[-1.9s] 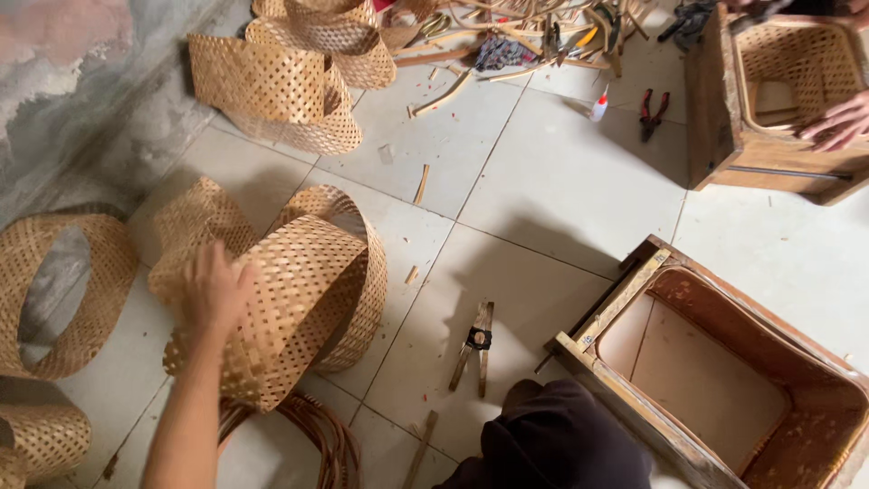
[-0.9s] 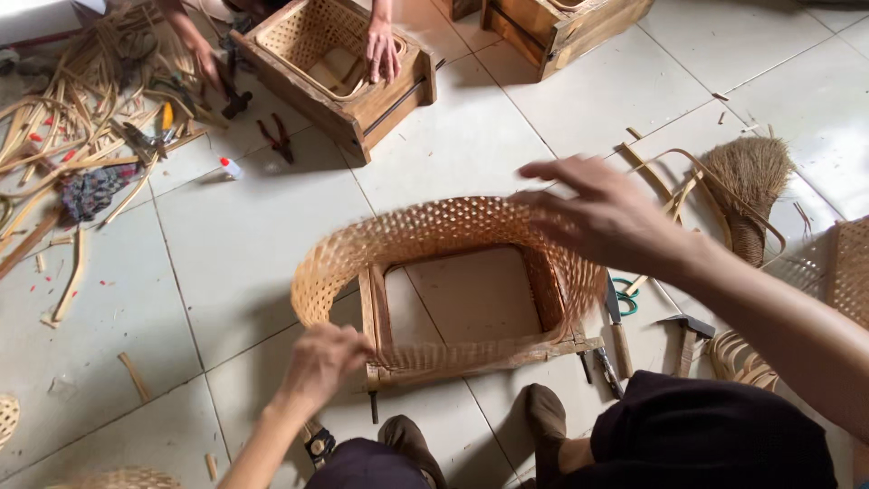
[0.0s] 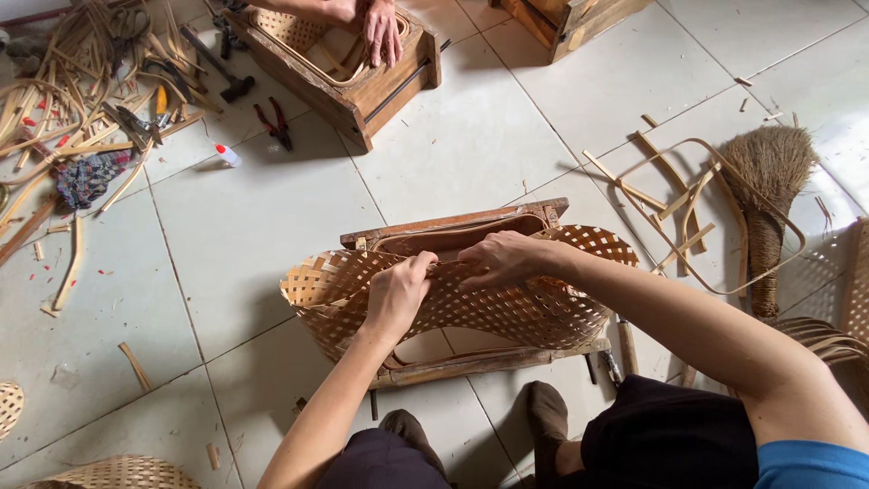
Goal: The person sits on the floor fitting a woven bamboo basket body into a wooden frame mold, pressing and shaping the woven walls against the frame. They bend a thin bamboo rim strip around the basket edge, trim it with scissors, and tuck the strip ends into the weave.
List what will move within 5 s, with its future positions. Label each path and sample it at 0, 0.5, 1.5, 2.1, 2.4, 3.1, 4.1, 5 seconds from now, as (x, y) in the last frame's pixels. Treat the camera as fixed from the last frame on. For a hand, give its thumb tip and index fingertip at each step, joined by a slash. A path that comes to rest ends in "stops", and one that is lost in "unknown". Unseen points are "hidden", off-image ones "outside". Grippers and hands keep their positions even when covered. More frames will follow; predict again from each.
woven bamboo basket body: (459, 296) (461, 295) (448, 300) (486, 304) (470, 316) (466, 314) (468, 310) (473, 318)
left hand: (426, 280)/(430, 257) (432, 279)/(436, 259) (274, 328)/(287, 295) (395, 318)/(377, 291) (390, 301)/(371, 298) (438, 326)/(424, 285) (455, 314)/(456, 305) (436, 309)/(437, 278)
right hand: (464, 291)/(479, 274) (470, 288)/(468, 270) (467, 295)/(458, 284) (495, 287)/(487, 287) (465, 308)/(467, 310) (449, 312)/(454, 312) (566, 329)/(570, 312) (534, 295)/(539, 292)

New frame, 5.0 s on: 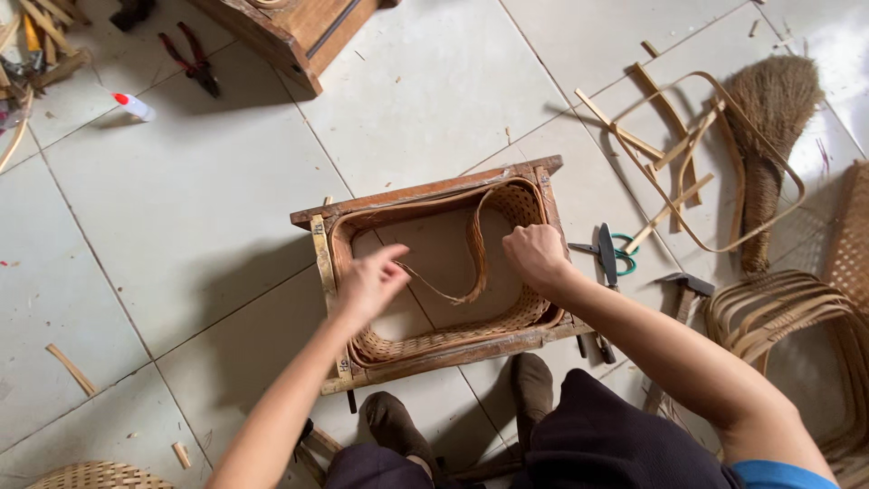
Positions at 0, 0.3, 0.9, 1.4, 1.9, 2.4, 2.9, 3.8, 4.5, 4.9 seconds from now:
left hand: (408, 276)/(407, 242) (359, 245)/(321, 194) (350, 239)/(327, 201) (395, 371)/(374, 329) (446, 354)/(448, 336) (438, 343)/(444, 317) (441, 335)/(454, 326) (450, 258)/(445, 253) (428, 276)/(425, 281) (433, 246)/(436, 258)
right hand: (512, 251)/(517, 248) (451, 306)/(445, 291) (407, 249)/(410, 231) (465, 341)/(457, 327) (470, 348)/(464, 344) (463, 335)/(467, 329) (555, 359)/(535, 316) (526, 210)/(532, 197) (513, 212)/(514, 216) (524, 197)/(533, 200)

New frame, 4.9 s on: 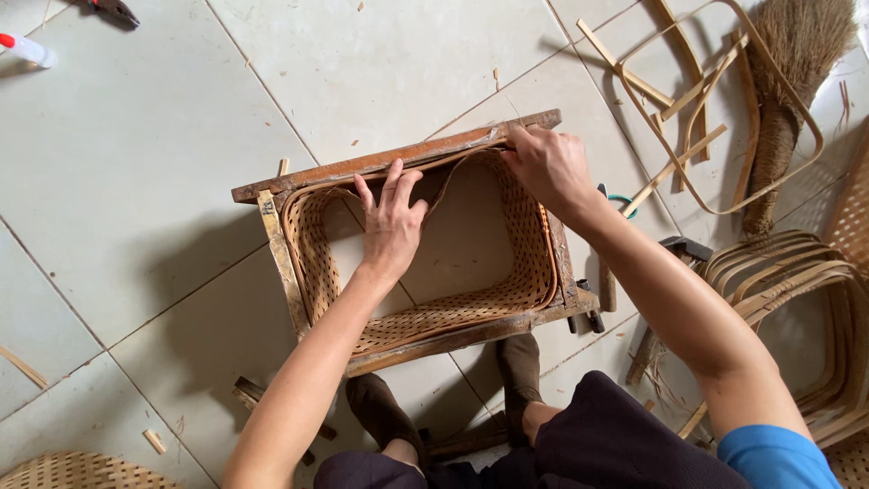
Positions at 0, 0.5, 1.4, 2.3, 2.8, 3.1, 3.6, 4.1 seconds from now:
left hand: (412, 208)/(415, 222) (410, 302)/(392, 245) (430, 327)/(420, 298) (430, 332)/(440, 304) (429, 317)/(440, 308) (440, 319)/(445, 301) (423, 209)/(397, 147) (427, 200)/(402, 150)
right hand: (512, 151)/(523, 153) (501, 182)/(500, 175) (476, 316)/(474, 291) (462, 326)/(462, 309) (540, 325)/(543, 294) (537, 318)/(550, 309) (479, 203)/(488, 176) (401, 347)/(401, 331)

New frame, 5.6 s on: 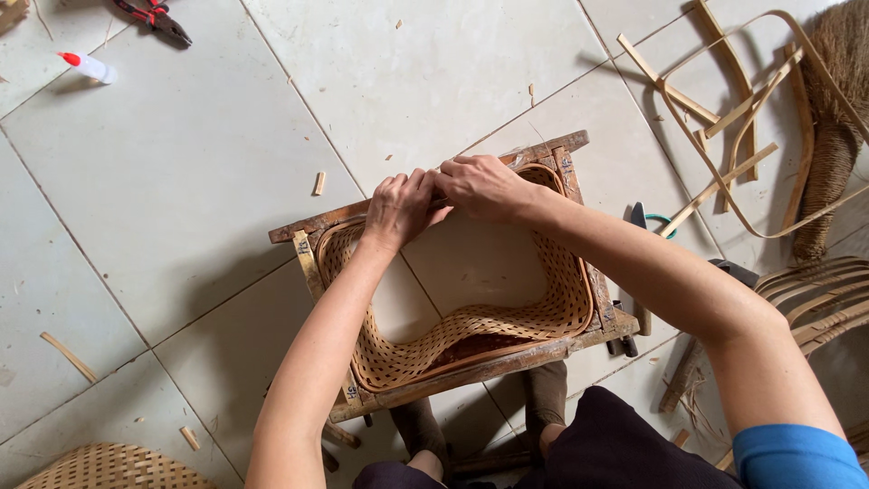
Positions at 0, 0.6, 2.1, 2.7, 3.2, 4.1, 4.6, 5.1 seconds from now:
woven bamboo basket body: (455, 278) (448, 282) (437, 289) (458, 263) (458, 263) (458, 263) (454, 263) (450, 262)
thin bamboo rim hoop: (771, 122) (771, 122) (771, 122) (763, 49) (423, 340) (466, 245) (458, 255) (453, 247)
left hand: (447, 208)/(427, 177) (442, 212)/(424, 180) (452, 386)/(463, 348) (471, 330)/(459, 273) (545, 320)/(558, 263) (513, 302)/(515, 293) (506, 313)/(504, 306) (490, 303)/(488, 294)
right hand: (451, 188)/(450, 178) (403, 261)/(398, 245) (513, 269)/(495, 255) (688, 184)/(693, 174) (566, 217)/(535, 190) (501, 145)/(505, 139) (475, 167)/(489, 157) (528, 172)/(540, 169)

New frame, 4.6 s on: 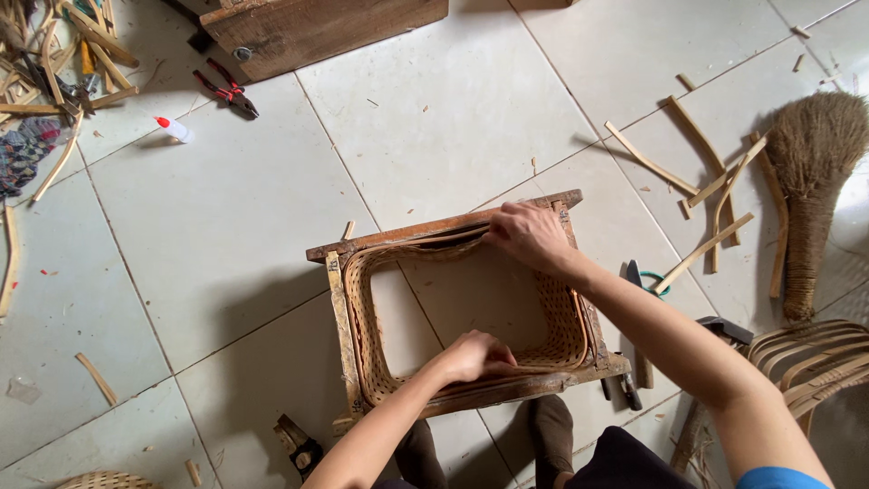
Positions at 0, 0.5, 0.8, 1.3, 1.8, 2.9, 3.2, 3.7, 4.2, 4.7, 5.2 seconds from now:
thin bamboo rim hoop: (468, 310) (464, 303) (460, 303) (459, 307) (456, 301) (453, 318) (455, 318) stops
left hand: (512, 371)/(510, 365) (497, 364)/(496, 355) (490, 337)/(490, 323) (447, 278)/(454, 267) (416, 276)/(419, 260) (419, 281)/(422, 284) (416, 290)/(420, 295) (415, 276)/(414, 276) (406, 392)/(393, 393) (406, 381)/(407, 395) (459, 407)/(462, 396)
right hand: (486, 233)/(498, 225) (532, 239)/(543, 237) (549, 264)/(544, 255) (554, 242)/(540, 231) (569, 296)/(548, 259) (531, 316)/(518, 282) (538, 311)/(520, 282) (491, 375)/(497, 381) (478, 373)/(472, 367) (473, 356)/(469, 352) (487, 391)/(478, 389)

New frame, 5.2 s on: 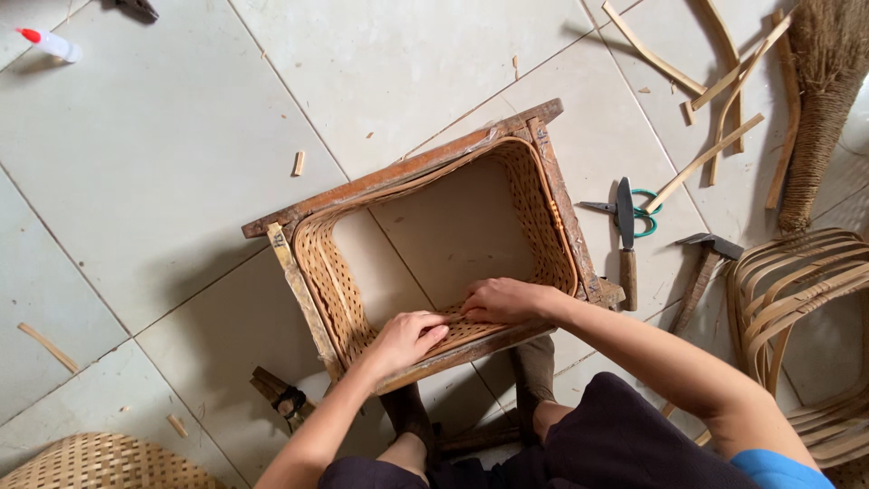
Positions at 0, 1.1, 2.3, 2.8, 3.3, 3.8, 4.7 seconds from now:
woven bamboo basket body: (434, 253) (429, 274) (427, 220) stops
thin bamboo rim hoop: hidden hidden (614, 205) (451, 183) (441, 191) (436, 193) (421, 205)
left hand: (441, 335)/(444, 323) (434, 375)/(435, 344) (407, 324)/(405, 303) (366, 316)/(361, 305) (384, 336)/(364, 307) (384, 336)/(360, 315) (383, 343)/(354, 327)
right hand: (468, 317)/(460, 315) (477, 364)/(458, 335) (520, 300)/(509, 287) (417, 313)/(408, 303) (407, 312)/(399, 302) (401, 313)/(394, 304) (541, 130)/(544, 121)

